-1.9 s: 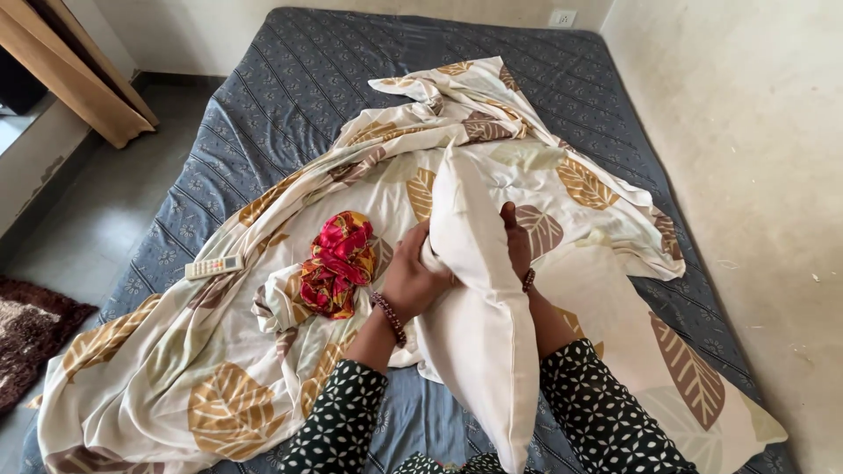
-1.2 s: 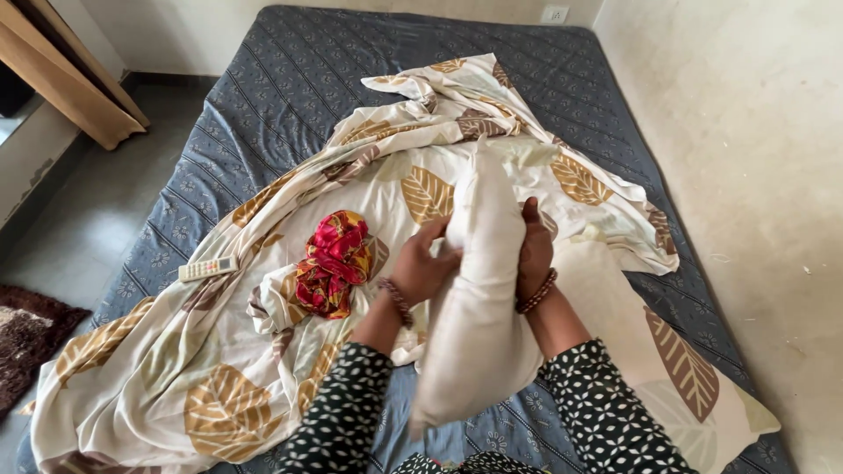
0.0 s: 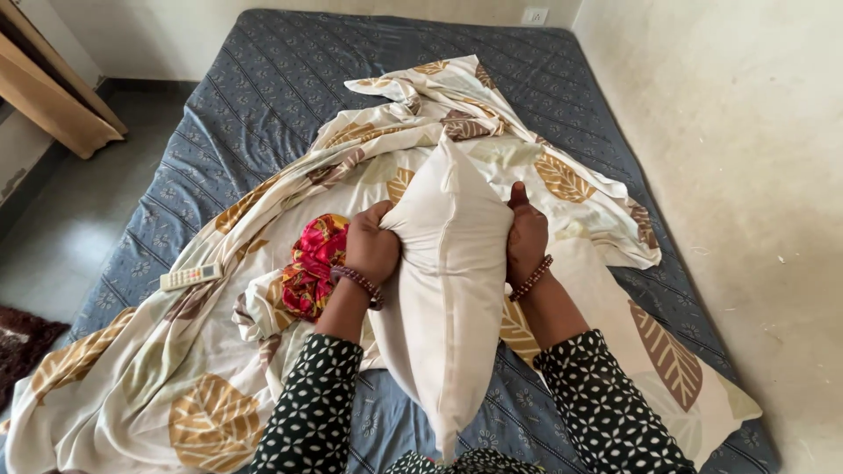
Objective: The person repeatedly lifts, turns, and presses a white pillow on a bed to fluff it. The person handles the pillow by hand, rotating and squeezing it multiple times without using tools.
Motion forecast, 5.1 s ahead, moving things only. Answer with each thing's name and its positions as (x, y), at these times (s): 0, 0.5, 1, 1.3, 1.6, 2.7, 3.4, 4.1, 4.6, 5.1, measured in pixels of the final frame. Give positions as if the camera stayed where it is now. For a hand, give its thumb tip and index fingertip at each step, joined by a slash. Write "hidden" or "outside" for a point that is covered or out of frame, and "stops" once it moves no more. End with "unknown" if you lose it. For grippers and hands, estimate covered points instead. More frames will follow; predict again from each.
white pillow: (444, 283) (426, 256) (432, 229) (461, 233) (457, 256) (444, 241) (449, 257) (438, 258) (473, 242) (463, 227)
left hand: (391, 238)/(411, 216) (375, 213)/(381, 200) (365, 195)/(368, 174) (424, 252)/(402, 179) (421, 241)/(418, 216) (379, 216)/(389, 189) (450, 226)/(423, 182) (379, 213)/(384, 193) (455, 268)/(444, 244) (428, 217)/(443, 226)
right hand: (519, 193)/(494, 223) (443, 253)/(465, 191) (481, 220)/(477, 179) (483, 225)/(477, 187) (486, 236)/(476, 204) (508, 198)/(504, 174) (468, 217)/(463, 213) (517, 173)/(494, 198) (548, 160)/(520, 150) (504, 208)/(500, 190)

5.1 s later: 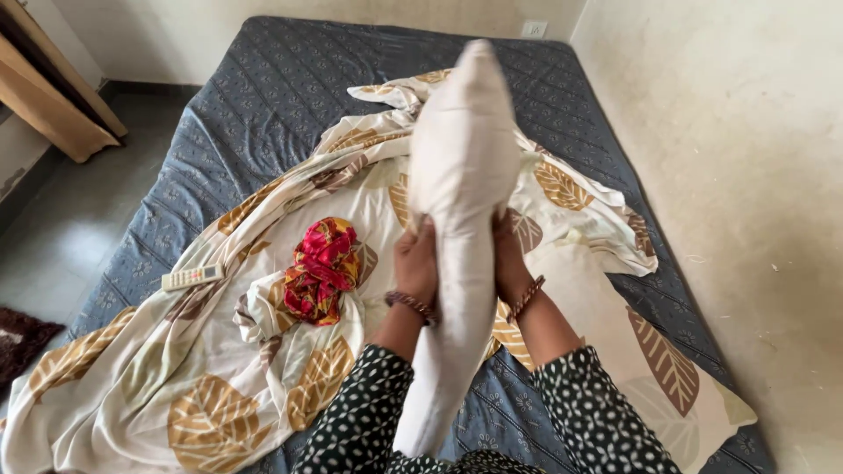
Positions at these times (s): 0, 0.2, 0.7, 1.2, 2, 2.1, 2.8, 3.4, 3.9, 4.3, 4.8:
white pillow: (461, 230) (469, 218) (462, 230) (444, 240) (451, 231) (447, 243) (468, 261) (453, 260) (456, 249) (443, 234) (451, 244)
left hand: (427, 220)/(441, 229) (451, 215)/(457, 208) (407, 194)/(404, 208) (415, 236)/(417, 220) (367, 202)/(382, 212) (362, 200)/(386, 212) (426, 241)/(386, 180) (392, 232)/(388, 204) (458, 254)/(420, 194) (381, 215)/(379, 186) (437, 233)/(409, 180)
right hand: (501, 212)/(496, 195) (501, 209)/(489, 194) (561, 182)/(528, 177) (495, 210)/(471, 206) (528, 197)/(509, 207) (525, 201)/(514, 215) (497, 218)/(482, 194) (599, 237)/(602, 209) (472, 245)/(452, 218) (515, 213)/(516, 176) (469, 220)/(464, 176)

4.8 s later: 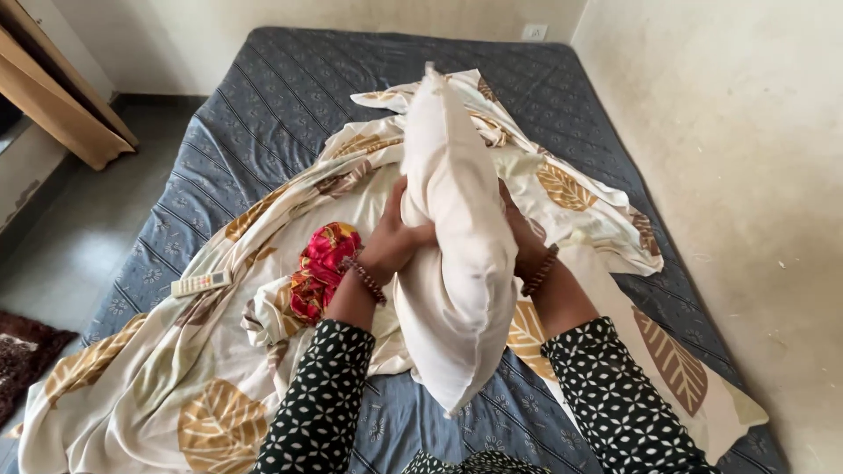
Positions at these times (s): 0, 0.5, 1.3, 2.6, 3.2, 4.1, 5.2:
white pillow: (454, 244) (450, 234) (458, 231) (448, 259) (477, 225) (439, 211) (444, 240)
left hand: (440, 233)/(412, 180) (392, 215)/(392, 199) (407, 211)/(370, 167) (363, 180)/(374, 191) (439, 216)/(404, 178) (338, 187)/(360, 210) (373, 217)/(385, 221)
right hand: (472, 219)/(467, 175) (514, 221)/(511, 196) (455, 241)/(443, 214) (473, 208)/(467, 183) (487, 187)/(481, 173) (537, 199)/(517, 194) (500, 210)/(485, 207)

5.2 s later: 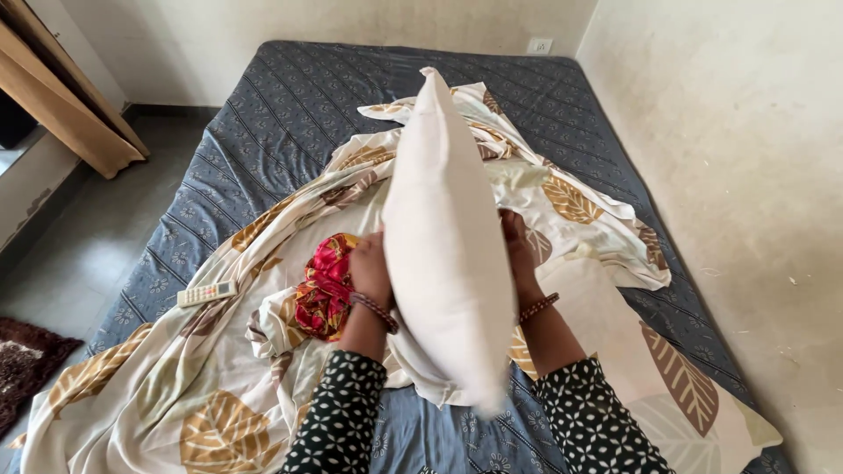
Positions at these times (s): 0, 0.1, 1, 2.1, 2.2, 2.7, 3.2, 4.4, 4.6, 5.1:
white pillow: (448, 250) (460, 252) (440, 269) (164, 388) (110, 411) (49, 439) (64, 309) (219, 267) (227, 282) (197, 323)
left hand: (378, 227)/(390, 231) (388, 213)/(375, 211) (375, 212)/(391, 247) (79, 437)/(48, 393) (22, 447)/outside outside outside (193, 231)/(217, 228) (222, 247)/(236, 260) (195, 223)/(214, 229)
right hand: (504, 220)/(489, 217) (496, 217)/(479, 215) (479, 210)/(462, 215) (220, 266)/(206, 284) (174, 291)/(158, 309) (39, 426)/(47, 352) (94, 279)/(98, 255) (245, 211)/(260, 200) (250, 227)/(268, 218) (258, 291)/(251, 287)

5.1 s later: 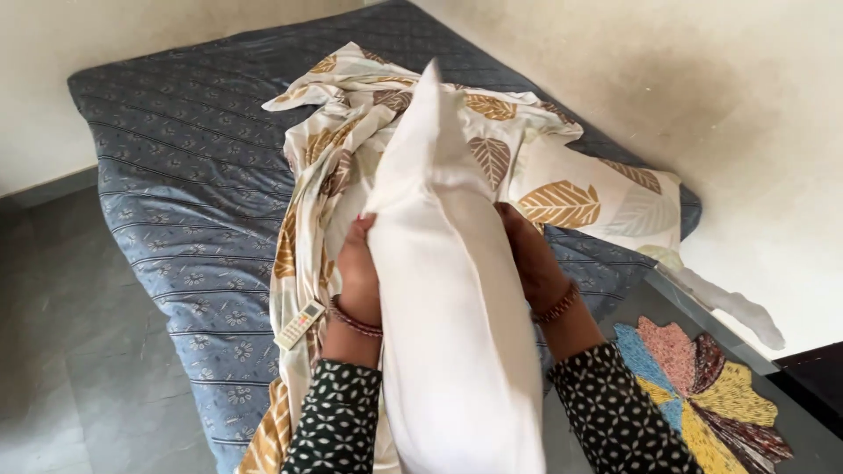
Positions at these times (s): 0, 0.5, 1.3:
white pillow: (450, 283) (477, 255) (456, 297)
left hand: (365, 222)/(385, 217) (419, 227)/(414, 206) (362, 226)/(383, 262)
right hand: (515, 209)/(487, 221) (480, 244)/(470, 255) (513, 214)/(497, 242)

